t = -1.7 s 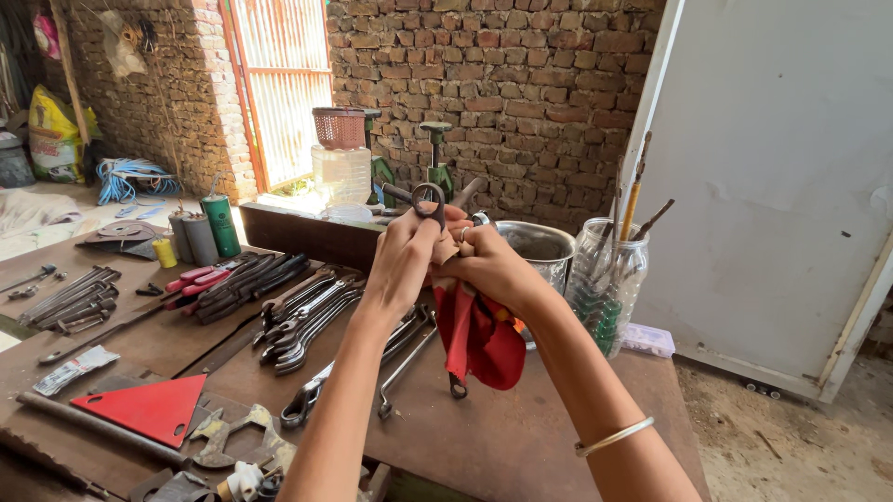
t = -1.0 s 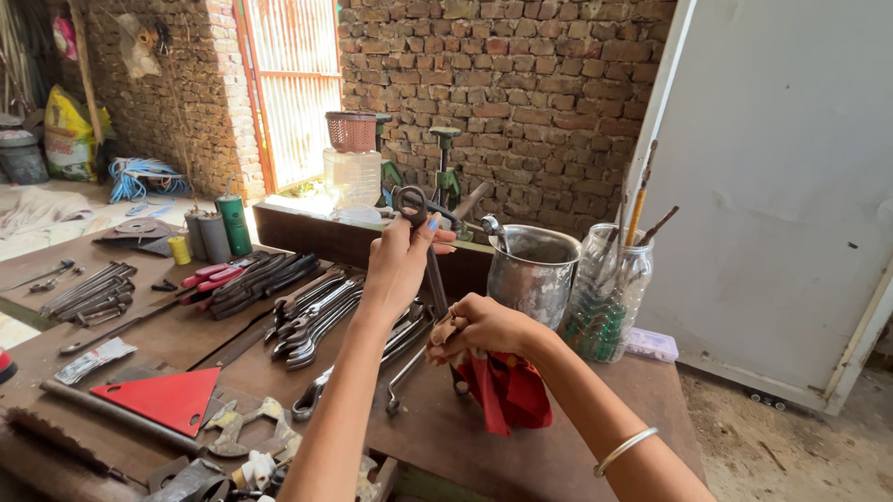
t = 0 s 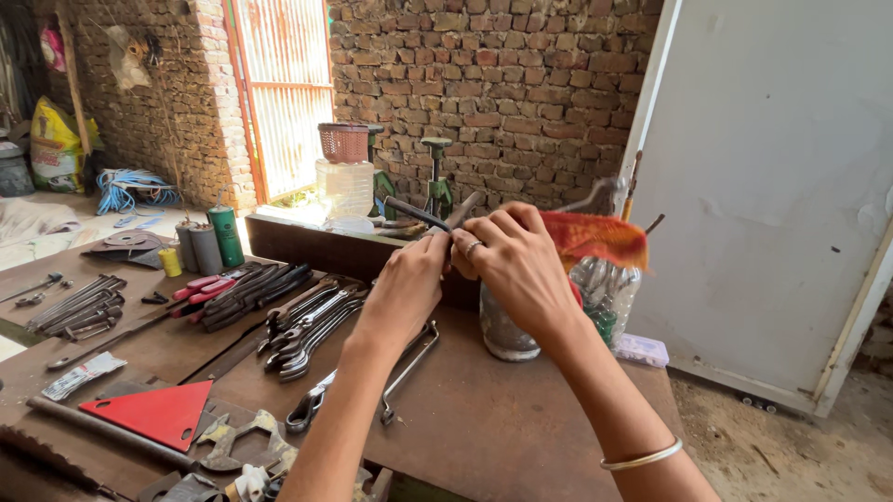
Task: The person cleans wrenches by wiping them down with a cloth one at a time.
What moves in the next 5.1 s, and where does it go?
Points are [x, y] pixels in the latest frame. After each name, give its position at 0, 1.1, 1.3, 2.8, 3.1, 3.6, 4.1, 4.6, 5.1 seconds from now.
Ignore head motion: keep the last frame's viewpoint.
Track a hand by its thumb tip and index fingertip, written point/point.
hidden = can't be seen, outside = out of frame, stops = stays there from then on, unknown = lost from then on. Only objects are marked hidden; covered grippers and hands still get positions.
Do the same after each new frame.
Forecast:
long dark double-ended ring wrench: [451, 258] [451, 215] [435, 223] [463, 286] [462, 284] [443, 276] [435, 297] [422, 297] [423, 291]
red and orange cloth: [579, 244] [489, 304] [479, 308] [494, 357] [491, 356] [480, 351] [486, 364] [467, 363] [457, 357]
left hand: [430, 268]/[446, 245] [453, 268]/[470, 262] [445, 275]/[462, 266] [443, 343]/[441, 340] [442, 343]/[438, 339] [431, 337]/[430, 330] [430, 353]/[425, 346] [408, 356]/[403, 348] [407, 349]/[405, 341]
right hand: [471, 254]/[464, 232] [468, 227]/[462, 213] [446, 247]/[443, 236] [465, 301]/[461, 295] [457, 296]/[463, 288] [449, 291]/[446, 281] [449, 308]/[443, 302] [431, 313]/[422, 300] [421, 310]/[414, 305]

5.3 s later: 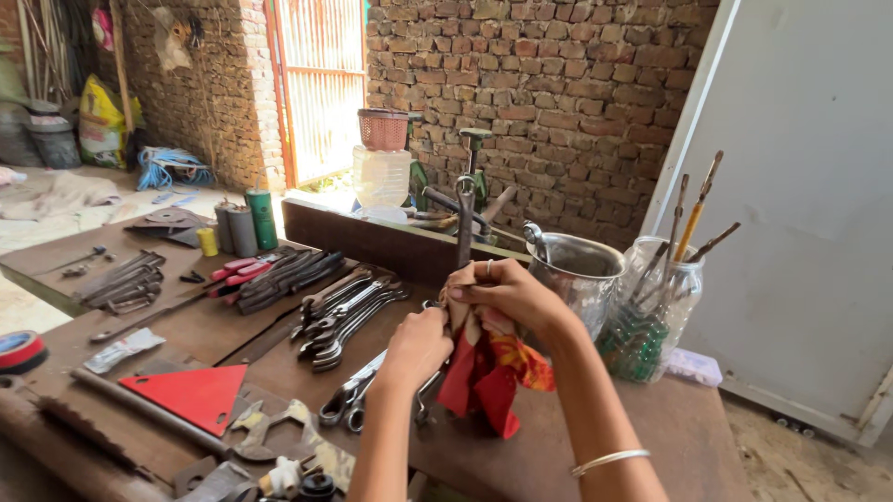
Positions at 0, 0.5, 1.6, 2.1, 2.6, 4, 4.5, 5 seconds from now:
long dark double-ended ring wrench: [462, 279] [461, 282] [446, 298] [455, 308] [441, 311] [446, 310] [456, 306] [447, 318]
red and orange cloth: [488, 358] [481, 311] [487, 361] [503, 295] [490, 288] [504, 362] [495, 347] [601, 312]
left hand: [441, 337]/[440, 328] [447, 341]/[454, 329] [467, 252]/[471, 240] [455, 265]/[464, 237] [437, 267]/[445, 237] [441, 265]/[444, 238] [441, 257]/[450, 231] [462, 264]/[448, 248]
right hand: [455, 296]/[450, 292] [472, 220]/[463, 218] [456, 305]/[449, 293] [489, 214]/[483, 177] [475, 212]/[485, 190] [452, 203]/[465, 186] [484, 200]/[463, 202] [456, 216]/[454, 189]

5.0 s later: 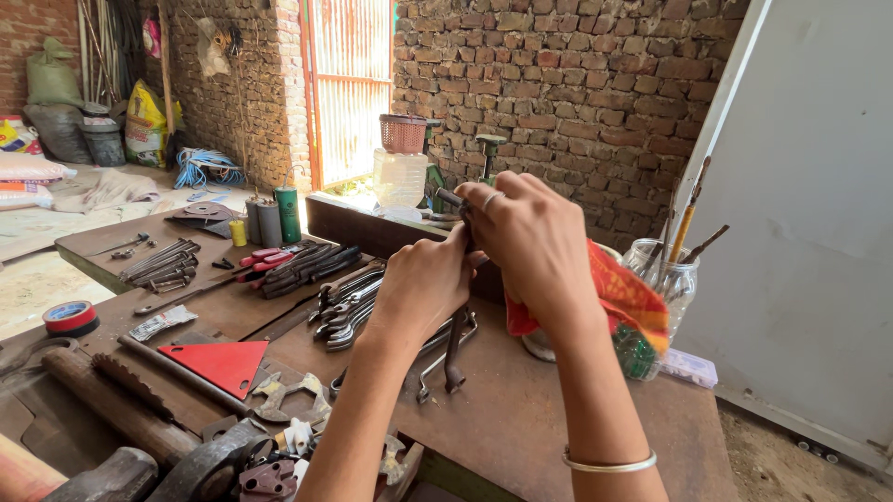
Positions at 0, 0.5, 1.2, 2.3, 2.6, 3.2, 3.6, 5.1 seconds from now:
long dark double-ended ring wrench: [462, 300] [463, 294] [464, 299] [478, 298] [480, 296] [476, 292] [470, 285] [640, 175]
red and orange cloth: [593, 293] [491, 328] [539, 303] [522, 280] [520, 291] [512, 319] [503, 343] [514, 382]
left hand: [475, 255]/[462, 242] [457, 262]/[458, 249] [464, 255]/[459, 242] [475, 256]/[477, 231] [472, 258]/[484, 232] [486, 253]/[462, 273] [477, 242]/[453, 197] [459, 239]/[454, 221]
right hand: [473, 211]/[471, 189] [483, 208]/[460, 201] [473, 208]/[478, 186] [535, 190]/[522, 174] [526, 203]/[505, 189] [505, 239]/[492, 231] [498, 279]/[475, 264] [634, 160]/[623, 157]

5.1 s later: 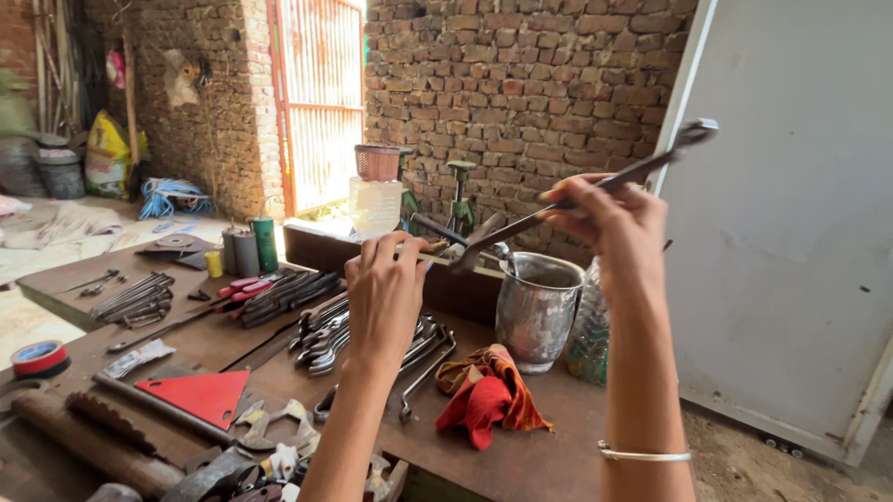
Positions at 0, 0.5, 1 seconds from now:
long dark double-ended ring wrench: [583, 198] [651, 194] [553, 240]
right hand: [577, 185]/[568, 183] [645, 178]/[634, 174] [549, 221]/[541, 225]

